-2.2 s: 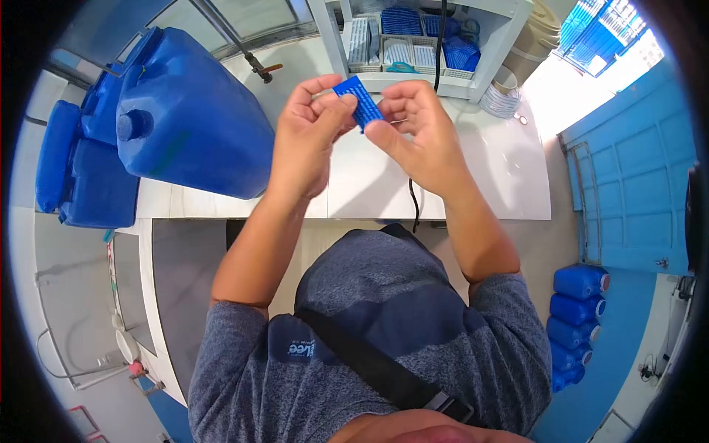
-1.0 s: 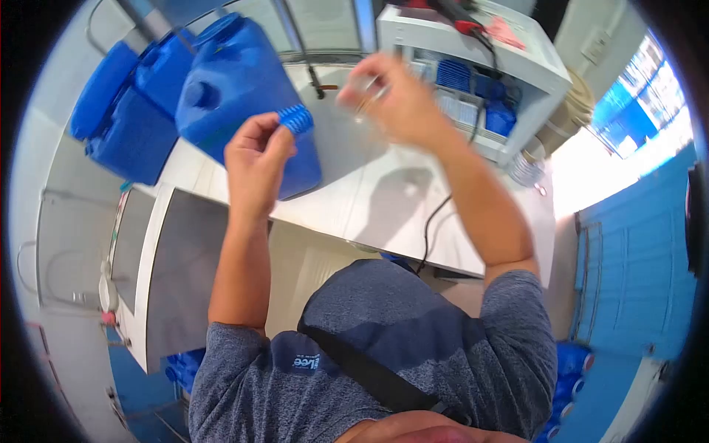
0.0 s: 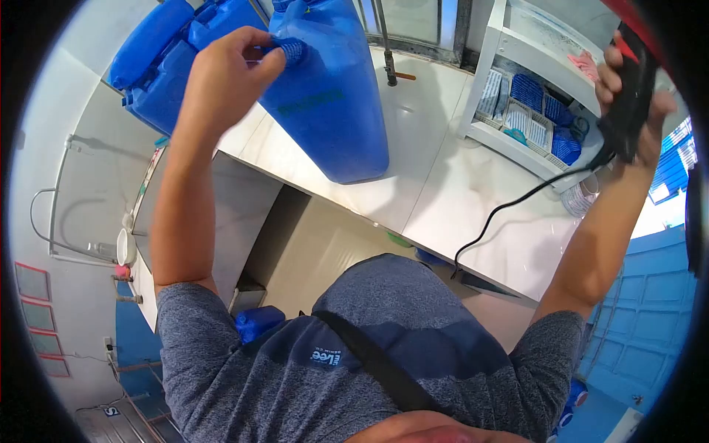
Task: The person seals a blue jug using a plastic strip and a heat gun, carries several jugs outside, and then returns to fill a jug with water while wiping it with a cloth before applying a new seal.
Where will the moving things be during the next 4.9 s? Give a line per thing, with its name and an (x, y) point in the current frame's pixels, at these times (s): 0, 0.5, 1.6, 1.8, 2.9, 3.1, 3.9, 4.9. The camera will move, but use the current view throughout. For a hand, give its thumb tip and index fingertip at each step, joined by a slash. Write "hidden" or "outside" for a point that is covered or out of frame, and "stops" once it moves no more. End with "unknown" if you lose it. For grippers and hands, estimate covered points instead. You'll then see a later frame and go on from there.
blue plastic seal strip: (288, 51) (289, 53) (285, 53) (287, 51) (292, 54) (292, 54) hidden (351, 138)
blue water jug with green lettering: (327, 94) (327, 94) (321, 89) (319, 85) (321, 85) (333, 75) (309, 91) (371, 99)
red and black heat gun: (640, 55) (608, 107) (545, 98) (520, 122) (579, 73) (603, 56) (582, 73) (582, 73)
round blue jug lid: hidden hidden hidden hidden hidden outside (286, 38) (452, 167)
left hand: (279, 53)/(269, 47) (294, 64)/(293, 28) (275, 68)/(305, 24) (288, 71)/(305, 9) (306, 64)/(300, 8) (300, 63)/(291, 36) (238, 23)/(247, 12) (444, 168)/(442, 142)
right hand: (663, 99)/(610, 36) (588, 182)/(583, 115) (541, 178)/(528, 112) (527, 202)/(509, 145) (571, 106)/(544, 68) (575, 52)/(570, 49) (445, 88)/(450, 66) (490, 138)/(464, 158)

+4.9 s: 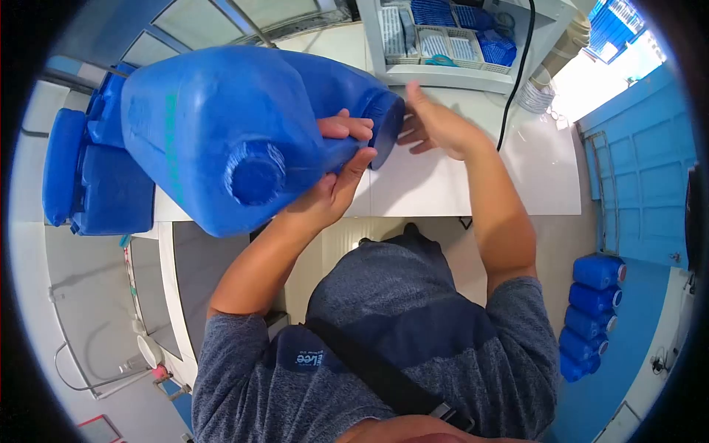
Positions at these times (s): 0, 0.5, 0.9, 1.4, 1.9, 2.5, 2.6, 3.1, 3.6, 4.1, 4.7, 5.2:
blue plastic seal strip: (255, 172) (336, 180) (138, 40) hidden hidden hidden hidden hidden hidden hidden hidden hidden
blue water jug with green lettering: (244, 127) (262, 114) (183, 69) (202, 96) (218, 91) (221, 108) stops
round blue jug lid: (384, 130) (388, 114) (370, 100) (290, 44) (373, 153) stops
clear printed plastic seal: hidden hidden hidden hidden hidden hidden (428, 35) (388, 109) (374, 121) (350, 131) (290, 155) (298, 141)
left hand: (366, 150)/(344, 127) (374, 132)/(367, 116) (212, 57)/(207, 51) (157, 31)/(162, 38) (149, 31)/(159, 30) (296, 148)/(318, 162) (299, 139)/(319, 144) (329, 118)/(356, 123) (369, 121)/(367, 112) (342, 132)/(345, 130) (287, 160)/(286, 163) (306, 146)/(291, 153)
right hand: (406, 83)/(392, 114) (376, 130)/(395, 94) (365, 95)/(364, 76) (281, 54)/(285, 40) (383, 102)/(380, 82) (422, 30)/(432, 23) (417, 32)/(429, 26) (386, 118)/(390, 95) (384, 110)/(388, 110) (369, 119)/(365, 121) outside unknown

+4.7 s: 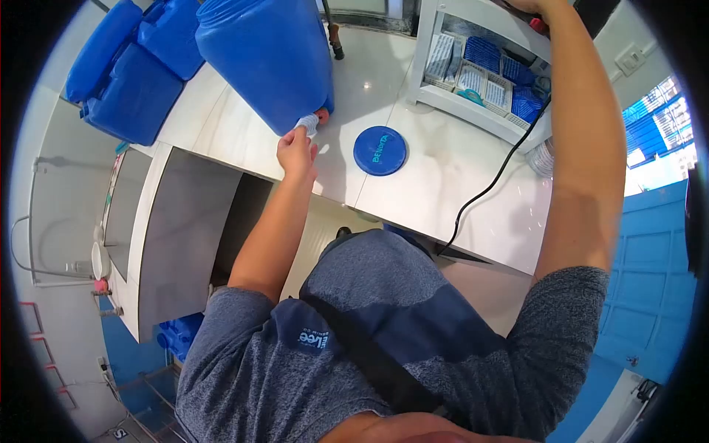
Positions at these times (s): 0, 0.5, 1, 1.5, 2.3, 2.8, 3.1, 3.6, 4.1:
blue water jug with green lettering: (269, 58) (269, 58) (269, 58) (269, 58) (269, 58) (264, 38) (269, 46) (272, 42) (280, 52)
red and black heat gun: (530, 13) (575, 18) (448, 116) (406, 117) (477, 79) outside outside outside outside
clear printed plastic seal: (307, 125) (319, 117) (320, 117) (319, 119) (325, 123) (323, 120) (327, 128) (327, 130) (325, 117)
orange valve lever: (333, 33) (333, 33) (333, 33) (333, 33) (333, 33) (333, 33) (339, 34) stops
left hand: (303, 126)/(300, 130) (324, 122)/(309, 123) (333, 124)/(310, 115) (329, 125)/(313, 116) (311, 125)/(307, 121) outside outside outside (212, 116)/(210, 111)
right hand: outside outside (445, 160)/(447, 147) (404, 151)/(404, 145) (467, 121)/(454, 89) outside outside (345, 42)/(347, 36) outside

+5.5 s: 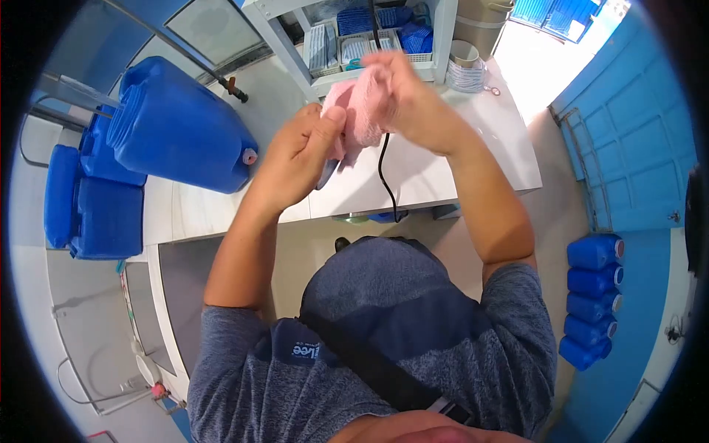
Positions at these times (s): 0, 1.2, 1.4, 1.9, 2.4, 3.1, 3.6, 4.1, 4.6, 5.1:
round blue jug lid: hidden (271, 219) (319, 230) hidden hidden hidden hidden outside hidden hidden
pink cloth: (357, 111) (387, 223) (429, 264) (394, 288) (495, 330) (552, 346) (538, 397) (461, 423) outside outside
left hand: (340, 116)/(344, 142) (283, 170)/(293, 182) (312, 215)/(331, 196) (384, 313)/(439, 335) (505, 393)/(527, 359) (567, 400)/(565, 400) (549, 420)/(536, 428) outside outside outside
right hand: (364, 95)/(362, 76) (440, 241)/(424, 208) (429, 307)/(425, 266) (376, 333)/(420, 322) (507, 391)/(540, 380) (533, 391)/(550, 385) (524, 417)/(527, 428) (458, 436)/outside outside outside

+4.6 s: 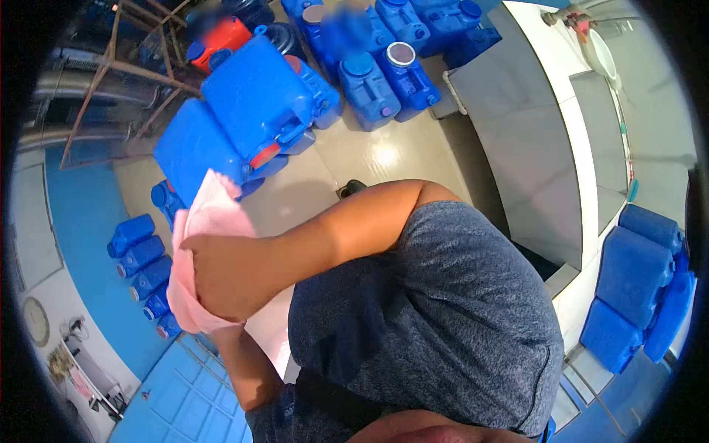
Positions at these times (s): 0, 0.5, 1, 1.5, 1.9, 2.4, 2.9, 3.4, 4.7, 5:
round blue jug lid: hidden hidden hidden (168, 58) (186, 45) (210, 30) hidden hidden hidden hidden
pink cloth: (205, 253) (163, 168) (183, 57) outside (239, 11) (246, 1) (229, 36) (222, 34) (223, 197) (268, 252)
left hand: (228, 276)/(197, 257) (126, 221)/(164, 165) (127, 151)/(176, 97) (143, 54)/(168, 53) (187, 9)/(213, 28) (149, 41)/(202, 25) (147, 42)/(197, 31) (156, 48)/(206, 34) (208, 202)/(213, 209) (244, 256)/(242, 266)
right hand: (219, 280)/(211, 269) (163, 202)/(141, 159) (126, 96)/(156, 47) (208, 24)/outside (224, 22)/(220, 13) (235, 18)/(223, 1) (195, 51)/(193, 46) (213, 63)/(188, 52) outside outside

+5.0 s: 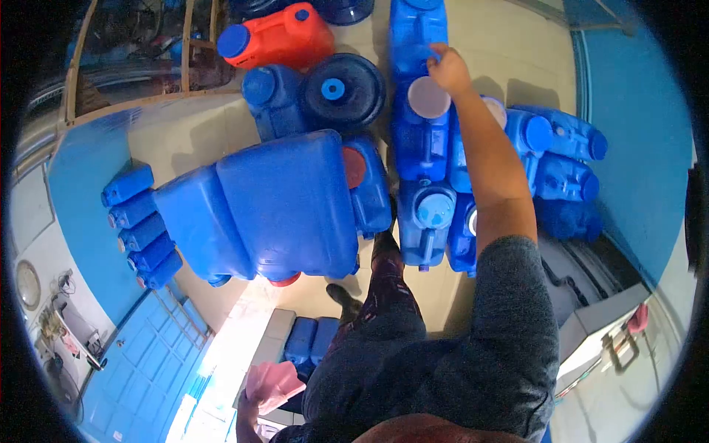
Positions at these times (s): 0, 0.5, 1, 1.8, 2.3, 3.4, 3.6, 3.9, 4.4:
round blue jug lid: hidden hidden hidden hidden hidden (246, 415) (249, 426) (249, 434) outside
pink cloth: (273, 385) (278, 390) (281, 393) (276, 393) (304, 413) (262, 419) (266, 427) outside (218, 432)
blue water jug with blue lid: (419, 35) (415, 34) (476, 17) (423, 5) (401, 27) (392, 62) (392, 62) (392, 62) hidden
left hand: (257, 392)/(251, 385) (273, 407)/(265, 403) (275, 405)/(269, 398) (275, 417)/(269, 411) (295, 429)/(288, 423) (257, 423)/(243, 411) (262, 430)/(250, 424) (258, 438)/(247, 431) outside/(227, 437)
right hand: (430, 58)/(432, 44) (417, 36)/(435, 30) (521, 59)/(525, 59) (446, 23)/(456, 19) (411, 57)/(415, 39) (270, 418)/(253, 411) (265, 422)/(258, 420) outside/(248, 437) (225, 438)/(224, 435)

